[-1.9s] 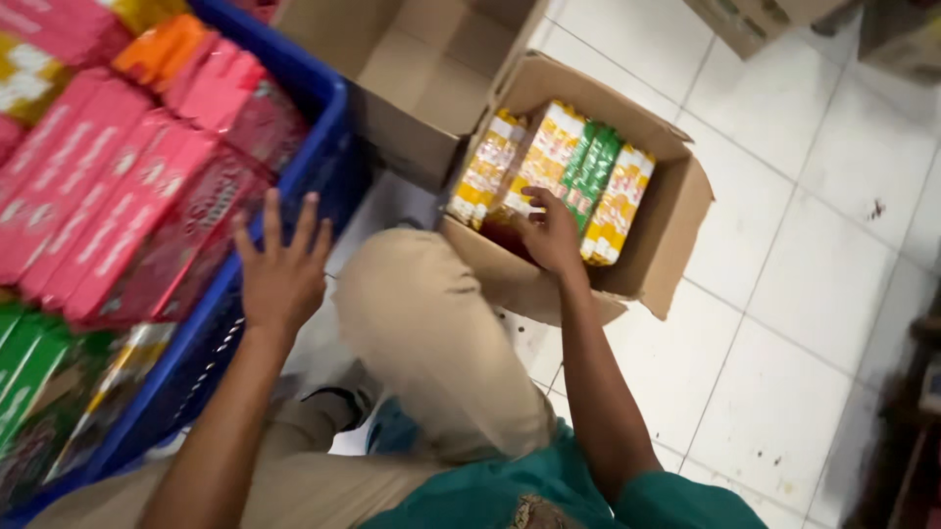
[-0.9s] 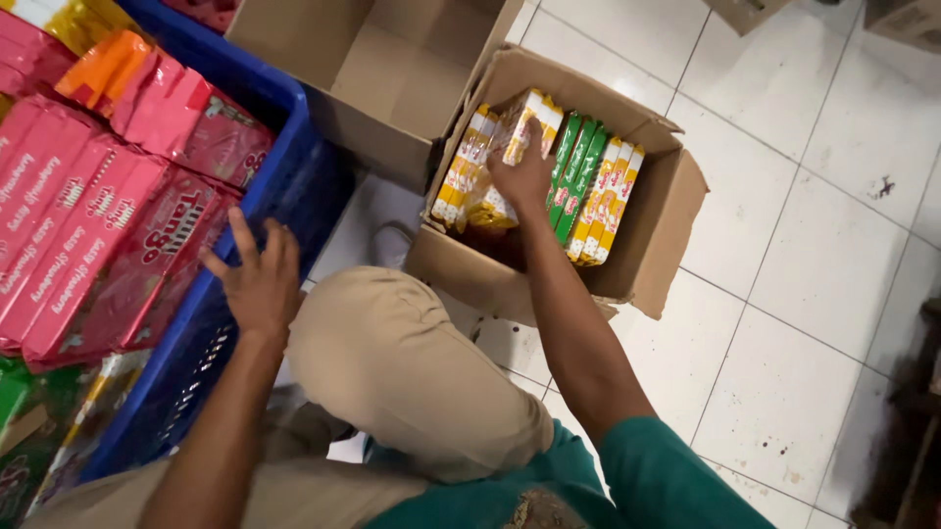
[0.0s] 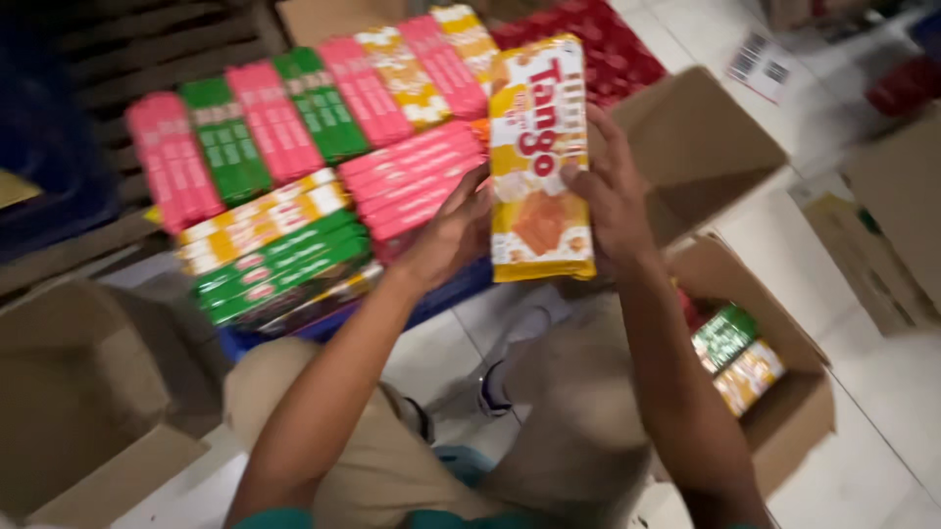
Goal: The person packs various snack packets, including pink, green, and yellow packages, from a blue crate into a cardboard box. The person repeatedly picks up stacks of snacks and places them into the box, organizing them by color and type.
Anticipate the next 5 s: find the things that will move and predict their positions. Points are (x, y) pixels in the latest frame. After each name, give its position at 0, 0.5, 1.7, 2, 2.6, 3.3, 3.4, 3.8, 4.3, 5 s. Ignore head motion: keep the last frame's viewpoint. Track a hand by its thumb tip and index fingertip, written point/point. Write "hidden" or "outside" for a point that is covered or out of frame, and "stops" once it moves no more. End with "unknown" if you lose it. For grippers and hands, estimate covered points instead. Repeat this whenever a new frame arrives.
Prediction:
yellow-white Tango wafer stack: (540, 159) (233, 126) (139, 143) (139, 138) (152, 137) (126, 130) (156, 153) stops
left hand: (493, 187)/(503, 159) (242, 160)/(194, 125) (163, 152)/(86, 126) (162, 146)/(90, 119) (165, 147)/(103, 118) (191, 143)/(120, 103) (269, 165)/(230, 122) (515, 270)/(526, 247) (508, 274)/(516, 255) (520, 259)/(522, 246)
right hand: (565, 170)/(589, 105) (404, 138)/(405, 99) (360, 181)/(347, 147) (357, 190)/(344, 156) (326, 206)/(314, 175) (354, 193)/(339, 155) (374, 186)/(366, 148) (568, 252)/(573, 231) (678, 366)/(697, 366) (678, 334)/(726, 330)

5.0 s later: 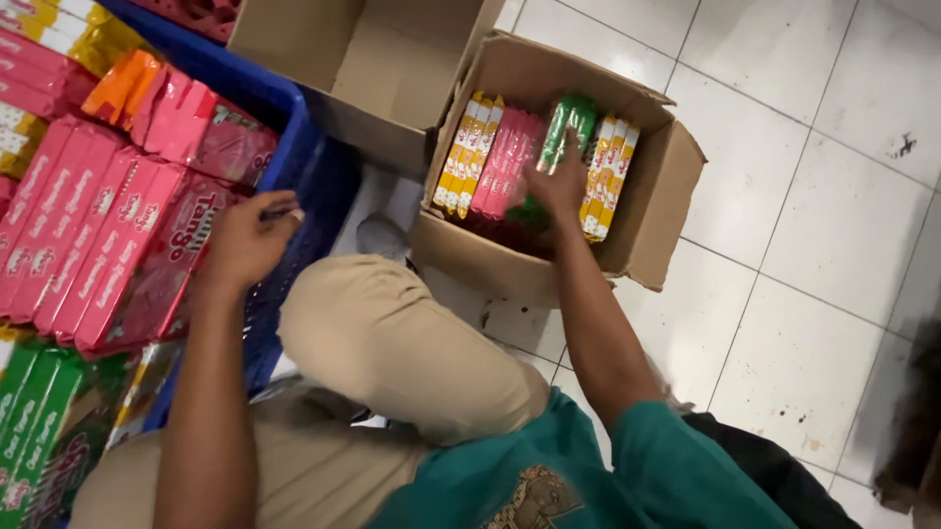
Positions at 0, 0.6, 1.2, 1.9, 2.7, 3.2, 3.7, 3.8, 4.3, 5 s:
green Tango wafer stack: (559, 154) (399, 94) outside outside hidden hidden outside stops
yellow-white Tango wafer stack: (607, 178) (607, 178) (607, 178) (607, 178) (600, 167) (591, 166) (557, 110) (507, 87) (82, 132) outside
left hand: (300, 216)/(297, 196) (258, 179)/(251, 140) outside outside (296, 213)/(298, 192) (304, 208)/(304, 201) (320, 234)/(314, 200) (309, 218)/(300, 183) (22, 194)/(43, 133) (7, 180)/outside
right hand: (523, 167)/(567, 128) (433, 140)/(455, 31) (66, 204)/(67, 156) (196, 149)/(197, 113) (569, 172)/(613, 138) (573, 172)/(617, 133) (551, 140)/(594, 62) (510, 118)/(550, 26) (49, 152)/(19, 40) (126, 111)/(118, 42)

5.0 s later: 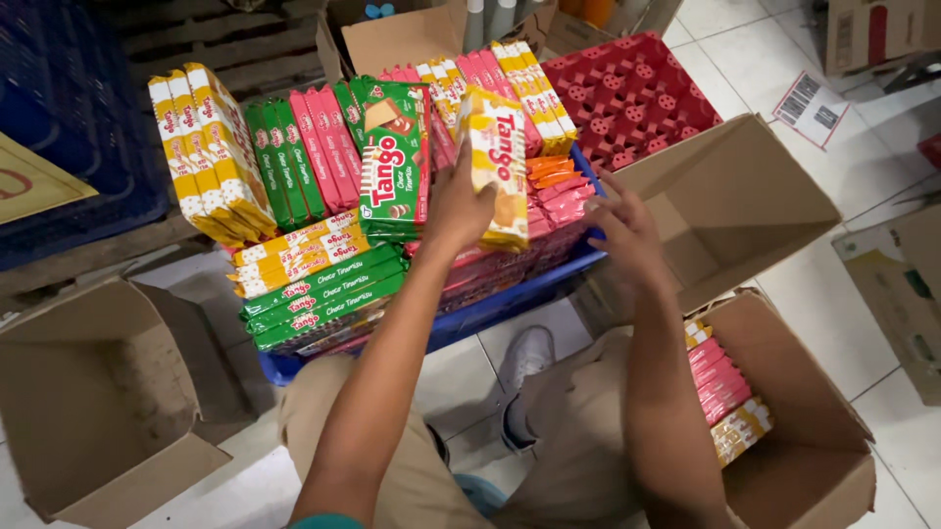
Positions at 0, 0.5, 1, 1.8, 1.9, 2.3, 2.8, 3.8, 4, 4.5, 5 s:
yellow-white Tango wafer stack: (740, 431) (740, 431) (740, 431) (780, 442) (775, 443) (772, 439) (851, 436) (562, 176) (489, 140) (474, 145) (471, 139)
left hand: (497, 187)/(470, 144) (562, 271)/(567, 261) (547, 299)/(572, 271) (550, 310)/(576, 271) (553, 309)/(576, 271) (557, 304)/(579, 271) (548, 305)/(573, 268) (568, 195)/(525, 164) (493, 154)/(461, 111) (467, 156)/(463, 118) (538, 295)/(564, 287)
right hand: (589, 205)/(605, 173) (615, 269)/(633, 246) (694, 427)/(707, 424) (723, 433)/(739, 425) (706, 434)/(742, 429) (715, 431)/(767, 437) (805, 432)/(859, 429) (627, 182)/(620, 167) (627, 208)/(626, 186) (626, 219)/(620, 203) (657, 300)/(661, 282)

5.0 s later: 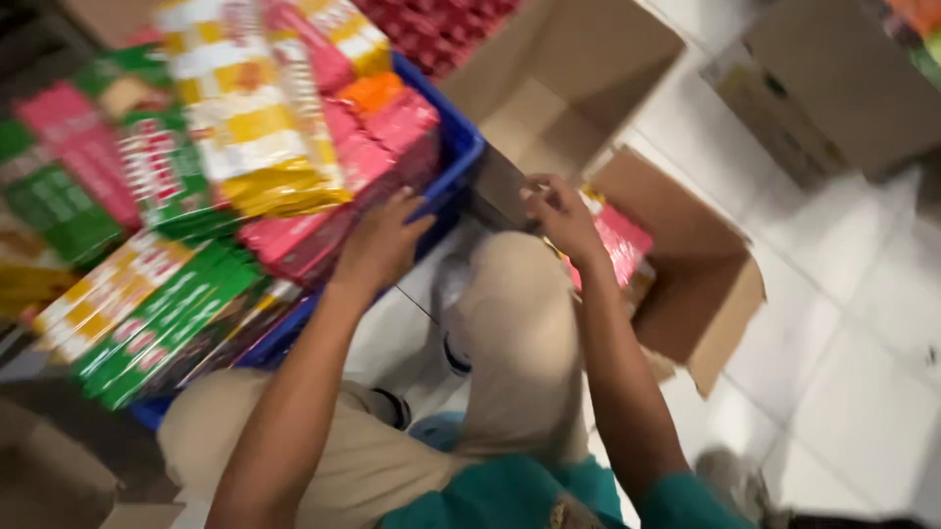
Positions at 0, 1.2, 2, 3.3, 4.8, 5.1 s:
pink Tango wafer stack: (625, 250) (637, 273) (671, 236) (363, 63) (363, 102) (363, 102)
pink Tango wafer stack: (609, 229) (609, 229) (609, 229) (609, 229) (602, 253) (602, 257)
left hand: (413, 237)/(436, 219) (440, 255)/(452, 236) (430, 256)/(438, 238) (391, 101)/(331, 70) (454, 224)/(467, 182) (463, 233)/(471, 185)
right hand: (528, 197)/(528, 178) (613, 275)/(657, 260) (668, 229)/(711, 206) (473, 109)/(479, 93) (576, 246)/(605, 232) (576, 252)/(622, 231)

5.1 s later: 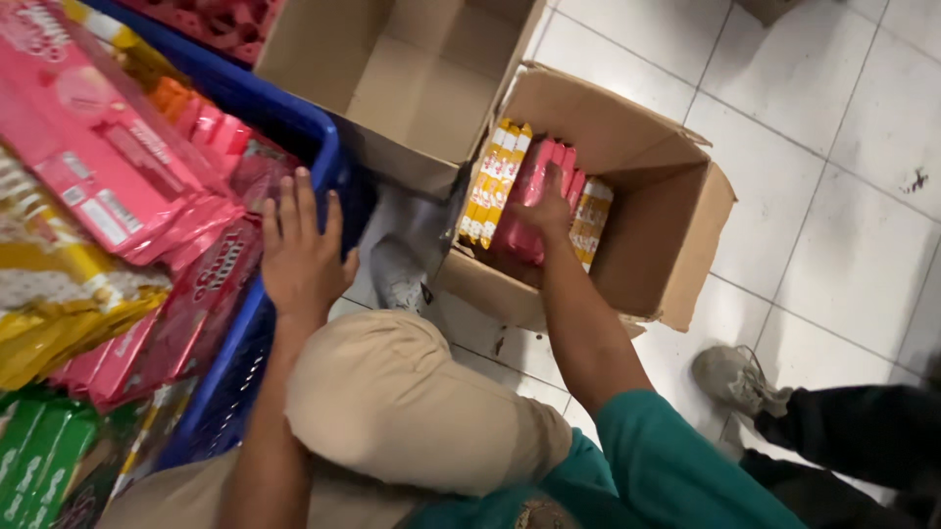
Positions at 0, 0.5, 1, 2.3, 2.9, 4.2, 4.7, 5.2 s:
pink Tango wafer stack: (538, 198) (551, 191) (272, 125) outside outside stops
left hand: (351, 249)/(332, 195) (347, 260)/(332, 206) (314, 308)/(202, 246) outside outside outside outside outside
right hand: (505, 206)/(552, 164) (540, 176)/(578, 149) (212, 162)/(247, 37) outside outside outside outside outside

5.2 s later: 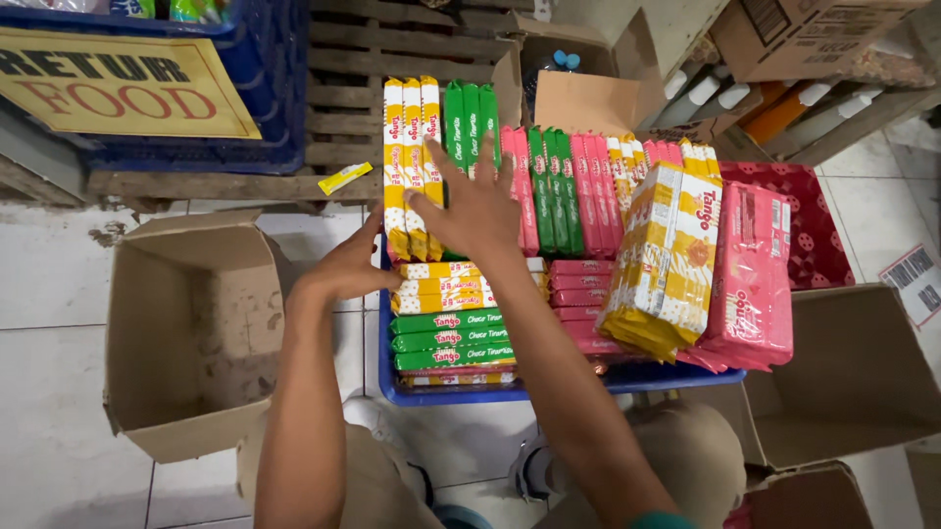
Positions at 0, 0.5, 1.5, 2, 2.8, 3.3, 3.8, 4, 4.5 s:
yellow-white Tango wafer stack: (665, 257) (665, 257) (620, 202) (561, 185) (525, 170) stops
pink Tango wafer stack: (751, 272) (751, 272) (751, 272) (751, 272) (751, 272) (751, 272) (749, 261) (730, 237) (585, 179)
left hand: (407, 285)/(385, 200) (414, 299)/(396, 229) (407, 273)/(394, 245) (415, 282)/(401, 248) (419, 276)/(402, 243) (418, 272)/(406, 241) (423, 274)/(406, 246) stops
right hand: (409, 196)/(432, 143) (436, 197)/(448, 156) (606, 199)/(654, 153) (580, 177)/(594, 149) (509, 168)/(524, 136) (672, 268)/(733, 233) (702, 274)/(768, 228) (715, 249)/(770, 192) (590, 171)/(606, 141)

